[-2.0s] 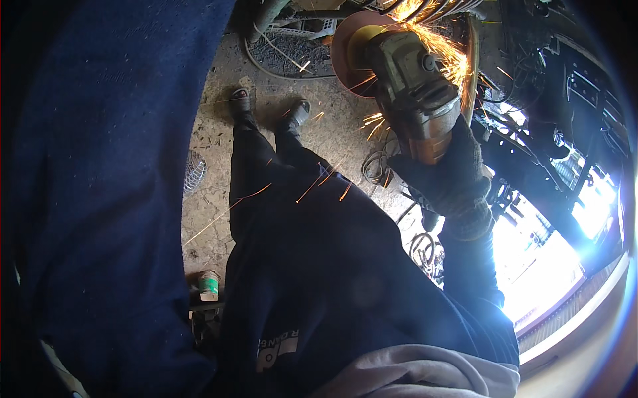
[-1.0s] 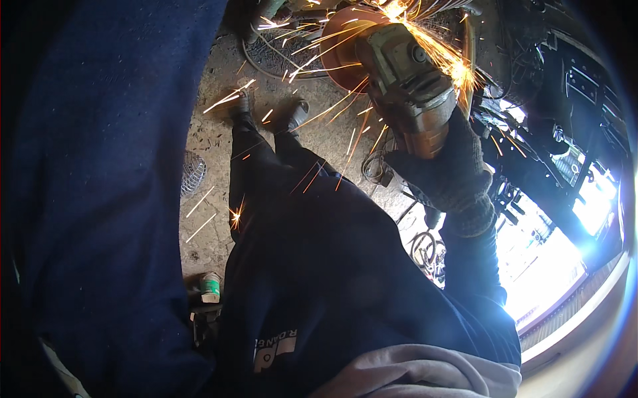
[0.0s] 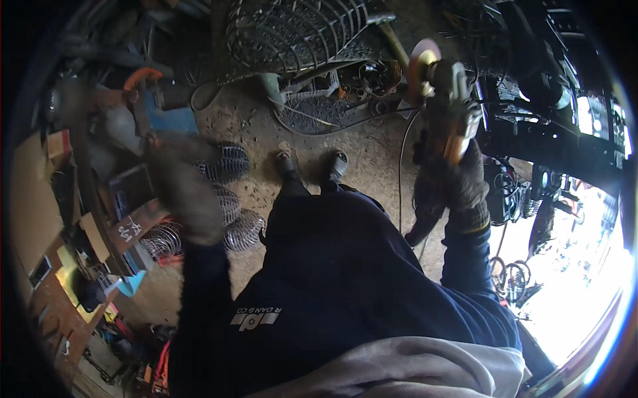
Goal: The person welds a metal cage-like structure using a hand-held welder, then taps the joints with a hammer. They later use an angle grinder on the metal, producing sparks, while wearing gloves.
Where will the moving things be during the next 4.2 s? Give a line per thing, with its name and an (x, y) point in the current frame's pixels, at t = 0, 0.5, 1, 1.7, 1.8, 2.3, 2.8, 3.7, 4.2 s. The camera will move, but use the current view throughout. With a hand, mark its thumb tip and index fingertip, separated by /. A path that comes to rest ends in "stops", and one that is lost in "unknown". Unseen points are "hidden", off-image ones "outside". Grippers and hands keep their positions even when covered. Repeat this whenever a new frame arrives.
orange angle grinder with red disc: (450, 139) (453, 89) (454, 74) (424, 50) (425, 47) (430, 47) (452, 56) stops
domed metal wire cage: (294, 28) (294, 28) (294, 28) (294, 28) (294, 28) (294, 28) (307, 31) (260, 35) (306, 69)
metal-handled hammer: (396, 48) (396, 48) (396, 48) (396, 48) (396, 48) (396, 48) (396, 48) (435, 60) (456, 84)
left hand: (187, 156)/(186, 141) (443, 176)/(423, 138) (468, 170)/(459, 149) (456, 115)/(439, 113) (459, 111)/(439, 107) (442, 113)/(434, 100) (355, 19)/outside (184, 12)/(190, 13) (213, 55)/(231, 38)
right hand: (433, 153)/(440, 122) (475, 81)/(472, 69) (503, 65)/(467, 45) (436, 40)/(440, 33) (431, 38)/(438, 30) (432, 46)/(445, 32) (423, 49)/(445, 42) (413, 68)/(395, 58) (431, 82)/(410, 65)

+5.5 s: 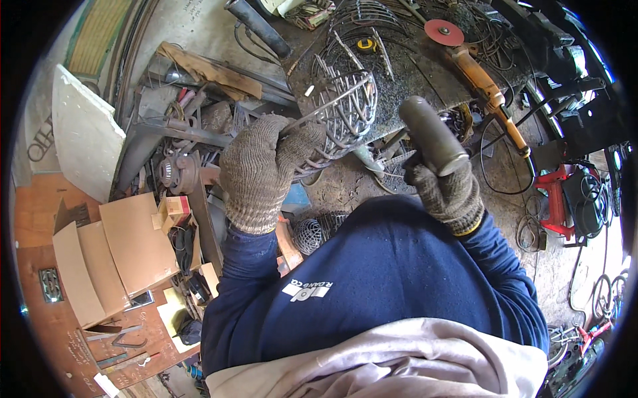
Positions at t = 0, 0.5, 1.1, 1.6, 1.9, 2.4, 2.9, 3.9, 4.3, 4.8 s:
domed metal wire cage: (332, 121) (331, 126) (340, 108) (335, 106) (322, 113) (330, 108) (330, 109) (373, 147) (371, 152) (374, 155)
metal-handled hammer: (435, 154) (391, 151) (405, 136) (395, 129) (423, 122) (412, 146) (384, 133) (453, 112) (449, 117) (450, 117)
left hand: (317, 134)/(287, 128) (330, 131)/(298, 121) (339, 105)/(300, 112) (327, 101)/(296, 100) (297, 102)/(277, 99) (310, 109)/(284, 107) (317, 114)/(288, 107) (296, 120)/(307, 125) (318, 112)/(326, 119) (320, 118)/(327, 126)
right hand: (413, 168)/(416, 141) (387, 169)/(389, 130) (392, 158)/(395, 125) (387, 158)/(395, 122) (408, 138)/(408, 123) (391, 167)/(394, 135) (379, 151)/(383, 123) (454, 115)/(438, 110) (457, 123)/(438, 115) (454, 124)/(439, 119)

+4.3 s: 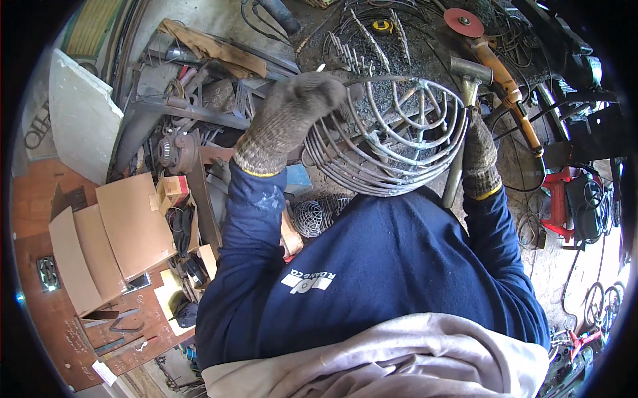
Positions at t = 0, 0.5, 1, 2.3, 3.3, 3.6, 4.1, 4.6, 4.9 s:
domed metal wire cage: (387, 136) (389, 140) (393, 149) (368, 100) (380, 134) (376, 130) (377, 145) (378, 152) (357, 105)
metal-handled hammer: (466, 107) (468, 108) (464, 108) (462, 195) (465, 123) (467, 118) (464, 121) (452, 108) (472, 117)
left hand: (338, 90)/(343, 98) (340, 98)/(344, 106) (343, 124)/(337, 107) (354, 89)/(340, 73) (315, 111)/(321, 110) (290, 106)/(304, 99) (295, 118)/(310, 98) (334, 142)/(330, 136) (301, 113)/(301, 116)
right hand: (473, 114)/(454, 104) (472, 115)/(456, 108) (467, 112)/(445, 104) (412, 169)/(416, 141) (457, 124)/(451, 112) (459, 117)/(450, 108) (455, 114)/(447, 110) (436, 108)/(430, 100) (451, 121)/(443, 99)

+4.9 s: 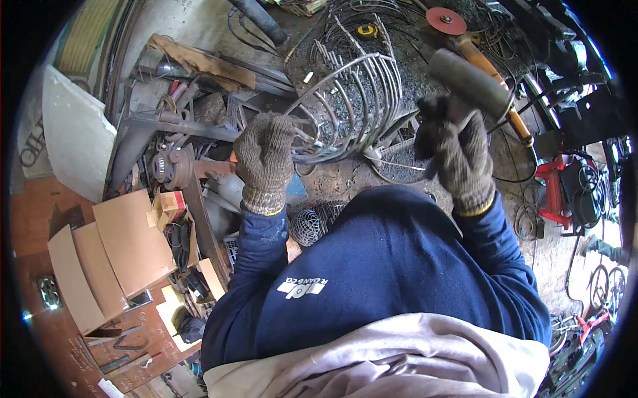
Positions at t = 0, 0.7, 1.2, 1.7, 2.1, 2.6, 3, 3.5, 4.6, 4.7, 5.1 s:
domed metal wire cage: (346, 109) (342, 91) (351, 95) (339, 92) (346, 98) (339, 97) (372, 118) (400, 127) (395, 134) (393, 134) (387, 131)
metal-handled hammer: (459, 111) (422, 140) (447, 125) (449, 116) (420, 122) (437, 121) (470, 111) (487, 126) (470, 125) (466, 125) (463, 124)
left hand: (292, 120)/(292, 124) (278, 109)/(286, 114) (299, 109)/(295, 113) (289, 103)/(287, 106) (293, 108)/(292, 111) (279, 110)/(284, 114) (280, 109)/(294, 119) (336, 131)/(348, 122) (346, 135)/(349, 128) (349, 138)/(350, 128) (321, 146)/(340, 123)
right hand: (439, 117)/(429, 97) (412, 157)/(405, 130) (425, 143)/(424, 110) (432, 134)/(424, 112) (418, 141)/(409, 113) (424, 133)/(417, 112) (468, 107)/(456, 96) (479, 109)/(474, 108) (464, 108)/(459, 105) (462, 108)/(456, 104) (463, 107)/(452, 99)

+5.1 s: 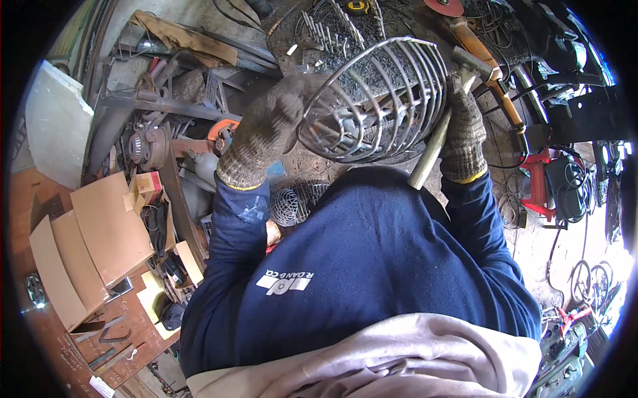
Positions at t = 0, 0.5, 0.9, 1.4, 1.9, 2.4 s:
domed metal wire cage: (374, 101) (364, 85) (338, 73) (331, 73) (324, 62) (335, 63)
metal-handled hammer: (454, 101) (448, 102) (469, 104) (462, 111) (509, 132) (490, 99)
left hand: (301, 111)/(322, 91) (258, 105)/(286, 92) (225, 92)/(242, 73) (214, 97)/(241, 75) (210, 91)/(234, 76) (215, 86)/(243, 76)
right hand: (455, 83)/(444, 76) (451, 82)/(435, 74) (462, 98)/(439, 82) (468, 120)/(423, 97) (494, 134)/(442, 104) (482, 118)/(425, 94)

